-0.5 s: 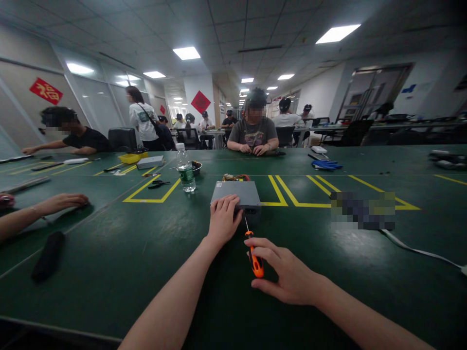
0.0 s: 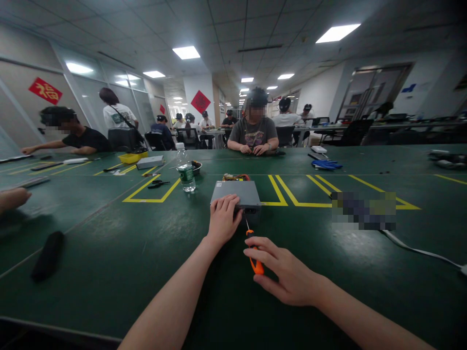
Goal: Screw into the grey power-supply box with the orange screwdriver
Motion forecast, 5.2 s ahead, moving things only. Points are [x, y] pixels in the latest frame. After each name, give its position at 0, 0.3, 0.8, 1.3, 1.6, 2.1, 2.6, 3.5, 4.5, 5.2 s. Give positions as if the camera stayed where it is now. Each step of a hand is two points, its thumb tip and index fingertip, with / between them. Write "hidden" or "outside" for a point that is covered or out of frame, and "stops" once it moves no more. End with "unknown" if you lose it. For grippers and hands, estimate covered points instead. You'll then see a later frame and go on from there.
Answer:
orange and black screwdriver: [253, 247] [254, 247] [254, 247] [275, 245] [276, 243] [267, 243] [266, 252] [269, 249] [265, 248] [270, 248]
right hand: [256, 278]/[246, 255] [254, 280]/[254, 256] [253, 279]/[250, 254] [279, 263]/[268, 255] [278, 261]/[267, 253] [272, 271]/[260, 251] [272, 284]/[258, 260] [276, 279]/[261, 258] [269, 277]/[259, 258] [273, 276]/[266, 258]

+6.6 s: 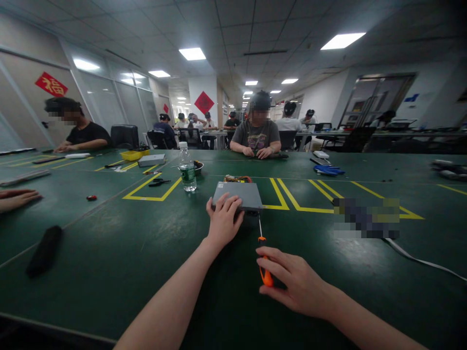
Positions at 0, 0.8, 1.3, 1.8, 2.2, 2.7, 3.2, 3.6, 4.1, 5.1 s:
orange and black screwdriver: [264, 255] [268, 254] [265, 252] [266, 253] [268, 254] [257, 254] [250, 254] [249, 254] [251, 253] [253, 253]
right hand: [266, 288]/[258, 263] [267, 284]/[267, 264] [264, 279]/[264, 259] [266, 284]/[260, 261] [266, 280]/[265, 263] [257, 283]/[253, 262] [253, 286]/[242, 266] [253, 286]/[241, 267] [254, 285]/[243, 266] [256, 283]/[247, 263]

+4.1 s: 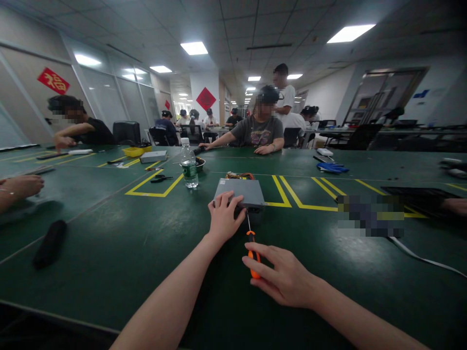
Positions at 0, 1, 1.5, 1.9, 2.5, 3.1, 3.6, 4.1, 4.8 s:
orange and black screwdriver: [252, 249] [255, 249] [256, 248] [255, 249] [254, 250] [254, 250] [254, 250] [256, 249] [277, 248]
right hand: [256, 280]/[245, 262] [258, 278]/[249, 259] [257, 280]/[251, 257] [258, 280]/[249, 257] [256, 284]/[252, 259] [256, 285]/[248, 258] [257, 284]/[246, 258] [258, 283]/[252, 256] [279, 272]/[268, 254]

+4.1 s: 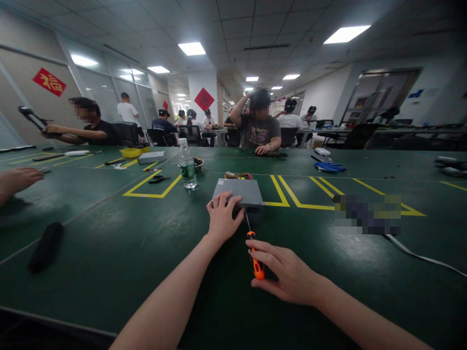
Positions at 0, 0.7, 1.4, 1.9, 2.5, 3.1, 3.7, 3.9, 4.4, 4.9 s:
orange and black screwdriver: [254, 249] [275, 248] [264, 251] [266, 250] [271, 250] stops
right hand: [257, 283]/[251, 257] [277, 272]/[266, 254] [267, 284]/[256, 261] [269, 281]/[260, 257] [270, 279]/[268, 258] [272, 284]/[266, 254] [272, 280]/[260, 259] [269, 283]/[267, 261] [272, 280]/[266, 256] [273, 279]/[267, 253]

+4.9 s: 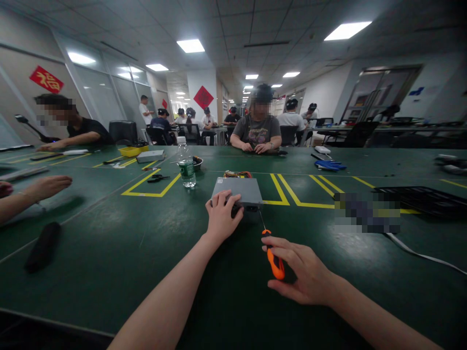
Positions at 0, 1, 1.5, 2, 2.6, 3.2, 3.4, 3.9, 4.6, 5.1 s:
orange and black screwdriver: [271, 248] [275, 247] [261, 246] [248, 250] [251, 246] stops
right hand: [272, 278]/[266, 252] [274, 273]/[270, 254] [261, 272]/[252, 252] [246, 281]/[239, 260] [250, 280]/[245, 256] [254, 278]/[251, 255] [258, 275]/[245, 255] [257, 277]/[245, 256] [254, 281]/[251, 254] [255, 282]/[249, 254]

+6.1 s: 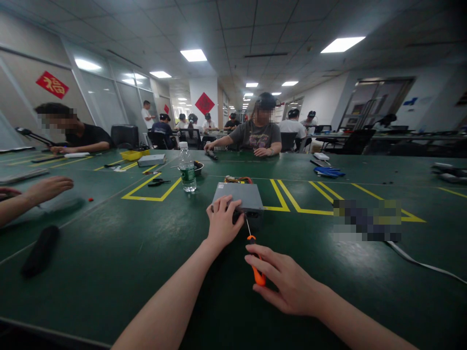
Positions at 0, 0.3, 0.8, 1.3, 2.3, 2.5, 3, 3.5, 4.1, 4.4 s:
orange and black screwdriver: [255, 254] [254, 255] [274, 257] [274, 255] [273, 255] [272, 255] stops
right hand: [257, 286]/[246, 261] [253, 290]/[250, 265] [275, 282]/[265, 263] [274, 278]/[265, 260] [274, 280]/[264, 262] [273, 280]/[263, 262] [268, 291]/[266, 267] [266, 294]/[262, 263] [274, 287]/[267, 260] [270, 286]/[266, 265]

